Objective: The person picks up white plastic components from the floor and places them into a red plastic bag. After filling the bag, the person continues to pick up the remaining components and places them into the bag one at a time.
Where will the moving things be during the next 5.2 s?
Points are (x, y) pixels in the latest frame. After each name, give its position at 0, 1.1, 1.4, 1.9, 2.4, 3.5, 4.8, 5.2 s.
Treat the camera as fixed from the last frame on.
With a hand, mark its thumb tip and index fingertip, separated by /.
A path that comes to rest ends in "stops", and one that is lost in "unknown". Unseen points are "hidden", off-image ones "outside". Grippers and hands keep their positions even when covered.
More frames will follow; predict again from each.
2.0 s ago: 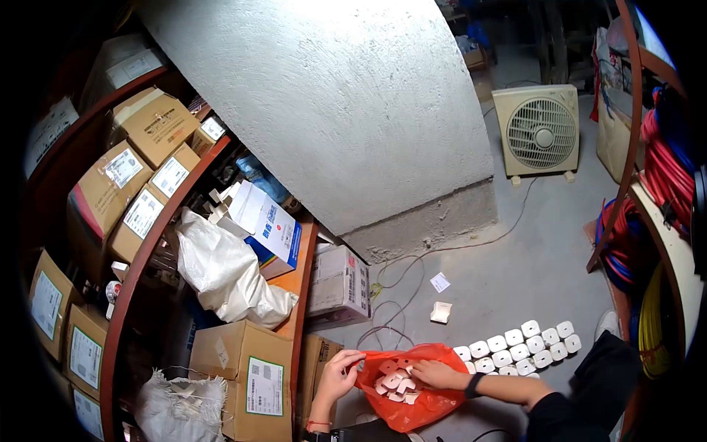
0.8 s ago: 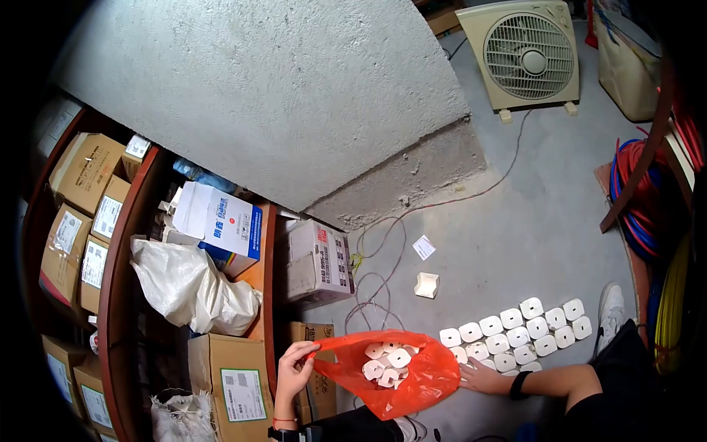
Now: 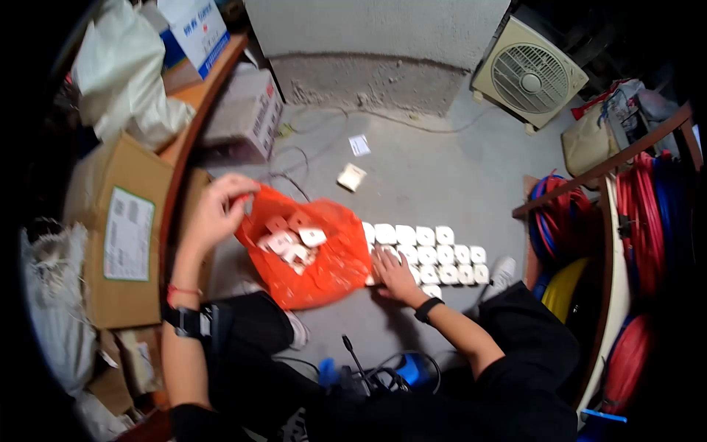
red plastic bag: (305, 250) (288, 263) (287, 263) (283, 263) (263, 264) (274, 271) (255, 249) (255, 237)
white plastic component: (432, 292) (432, 292) (432, 292) (426, 296) (328, 265) hidden hidden hidden
left hand: (237, 199)/(254, 187) (230, 209)/(246, 196) (224, 213)/(240, 199) (223, 215)/(240, 201) (226, 214)/(242, 203) (224, 209)/(240, 195) (209, 211)/(224, 196) (215, 208)/(227, 194)
right hand: (381, 292)/(375, 253) (400, 302)/(438, 285) (402, 307)/(436, 289) (424, 306)/(431, 288) (334, 278)/(322, 248) (407, 309)/(424, 294) (263, 239)/(264, 235) (363, 201)/(364, 181)

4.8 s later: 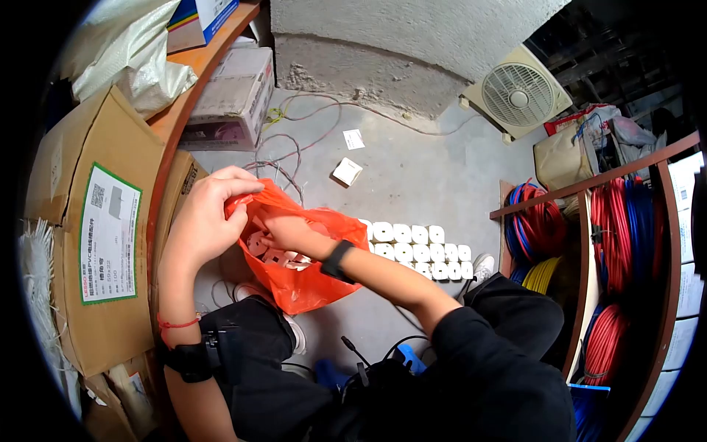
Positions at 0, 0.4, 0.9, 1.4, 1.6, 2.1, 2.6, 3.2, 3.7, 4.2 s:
red plastic bag: (300, 254) (304, 240) (291, 222) (302, 256) (294, 259) (300, 261) (338, 258) (323, 259) (313, 259) (324, 254)
white plastic component: (347, 172) (347, 172) (350, 175) (312, 239) (310, 236) hidden hidden hidden hidden hidden
white plastic component: (422, 271) (422, 271) (422, 271) (422, 271) (422, 271) (422, 271) (422, 271) (411, 275) (266, 240) (259, 255)
left hand: (237, 205)/(257, 186) (247, 202)/(262, 184) (250, 189)/(261, 175) (259, 184)/(273, 167) (256, 184)/(272, 167) (247, 184)/(267, 166) (252, 184)/(273, 164) (247, 190)/(267, 170) (233, 219)/(253, 201) (242, 210)/(261, 193)
right hand: (265, 236)/(265, 232) (363, 197)/(363, 177) (355, 189)/(357, 185) (333, 231)/(334, 235) (280, 221)/(288, 215) (370, 235)/(365, 222) (402, 286)/(412, 263) (411, 286)/(410, 263) (277, 252)/(271, 230) (261, 258)/(258, 246)

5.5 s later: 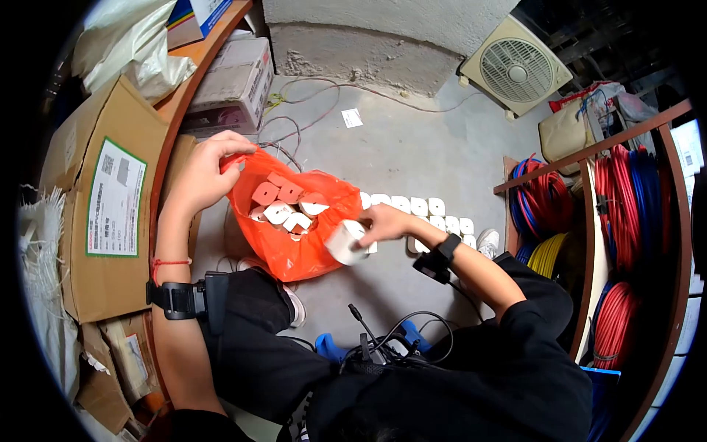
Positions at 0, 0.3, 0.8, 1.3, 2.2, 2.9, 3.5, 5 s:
red plastic bag: (294, 219) (288, 225) (284, 237) (283, 232) (297, 230) (289, 225) (283, 230) (278, 233)
white plastic component: (348, 242) (313, 213) (334, 247) (325, 225) hidden hidden hidden hidden
white plastic component: (374, 245) (374, 245) hidden hidden (382, 229) (366, 238) (319, 227) hidden
left hand: (230, 164)/(250, 150) (229, 169)/(249, 155) (236, 171)/(253, 158) (234, 172)/(252, 159) (236, 172)/(254, 161) (230, 177)/(250, 164) (237, 174)/(256, 164) (239, 177)/(259, 165)
right hand: (356, 248)/(360, 235) (315, 211)/(322, 210) (333, 237)/(349, 245) (324, 224)/(339, 220) (385, 230)/(382, 223) (364, 256)/(364, 240) (331, 239)/(317, 222) (347, 253)/(331, 228)

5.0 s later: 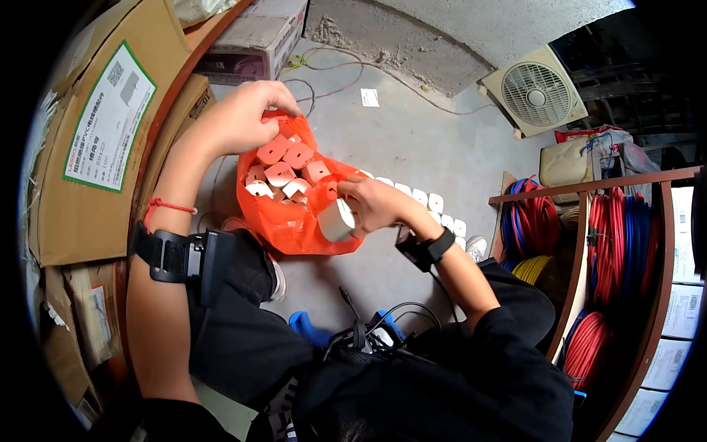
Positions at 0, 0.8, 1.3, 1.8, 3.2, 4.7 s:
red plastic bag: (296, 192) (302, 208) (315, 192) (330, 184) (324, 181) (327, 191)
white plastic component: (336, 220) (348, 238) hidden hidden hidden hidden
white plastic component: (383, 188) (383, 188) (383, 188) (383, 188) (383, 186) (385, 163)
white plastic component: (383, 209) (383, 209) (383, 209) (379, 208) hidden (369, 202)
left hand: (267, 119)/(292, 113) (265, 127)/(291, 121) (260, 125)/(286, 115) (260, 125)/(285, 117) (255, 130)/(280, 126) (265, 144)/(290, 132)
right hand: (355, 230)/(343, 200) (357, 250)/(341, 227) (340, 219)/(340, 209) (378, 223)/(390, 202) (383, 203)/(386, 176) (303, 214)/(303, 198)

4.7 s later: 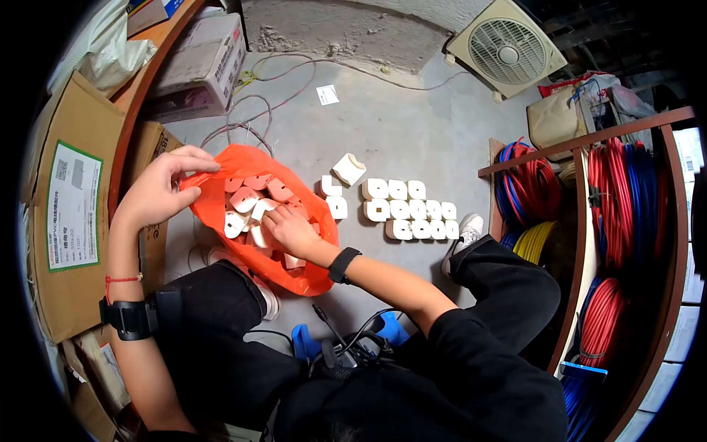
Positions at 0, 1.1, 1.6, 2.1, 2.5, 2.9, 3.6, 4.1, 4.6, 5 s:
red plastic bag: (265, 221) (253, 216) (245, 221) (247, 214) (256, 206) (255, 186) (269, 219) (277, 220) (273, 217) (257, 229)
white plastic component: (330, 186) (339, 185) (239, 223) hidden hidden hidden hidden hidden hidden hidden
white plastic component: (349, 169) (349, 169) (349, 169) (349, 169) (349, 169) (347, 165) (298, 252) hidden hidden hidden
white plastic component: (377, 210) (377, 210) (377, 210) (377, 210) (377, 210) (377, 210) (377, 210) (377, 211) (369, 217) (315, 227)
left hand: (193, 193)/(215, 172) (181, 192)/(205, 170) (178, 185)/(201, 160) (183, 180)/(207, 158) (179, 184)/(202, 158) (182, 177)/(207, 151) (189, 169)/(216, 147) (194, 172)/(218, 151) stops
right hand: (273, 235)/(269, 219) (339, 197)/(341, 169) (246, 239)/(234, 203) (220, 220)/(211, 207) (327, 150)/(331, 136) (342, 172)/(358, 153) (297, 254)/(308, 253) (371, 223)/(387, 204) (368, 227)/(380, 207) (331, 243)/(327, 211)

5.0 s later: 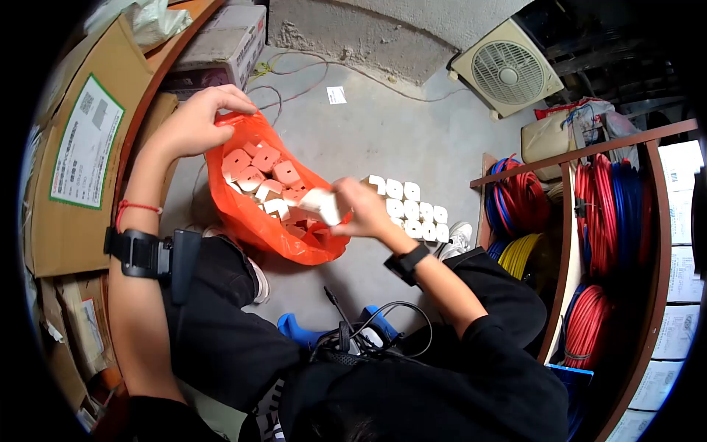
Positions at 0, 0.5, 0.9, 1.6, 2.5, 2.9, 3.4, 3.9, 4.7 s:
red plastic bag: (272, 192) (255, 199) (264, 193) (281, 172) (274, 177) (273, 179) (272, 178) (267, 177) (265, 205)
white plastic component: (320, 206) (299, 233) hidden hidden hidden hidden hidden hidden hidden
white plastic component: hidden (348, 202) (346, 204) (352, 202) (353, 201) (353, 196) (353, 193) (349, 196) (301, 224)
left hand: (227, 129)/(252, 113) (220, 130)/(248, 114) (220, 132)/(245, 116) (216, 128)/(243, 114) (212, 131)/(239, 119) (212, 132)/(241, 119) (211, 132)/(238, 119) (212, 133)/(240, 119) (224, 131)/(246, 117)
right hand: (334, 223)/(335, 191) (304, 239)/(298, 224) (342, 204)/(344, 195) (373, 191)/(370, 180) (351, 207)/(349, 195) (353, 207)/(360, 180) (348, 200)/(359, 182) (348, 205)/(348, 183) (321, 240)/(309, 210)

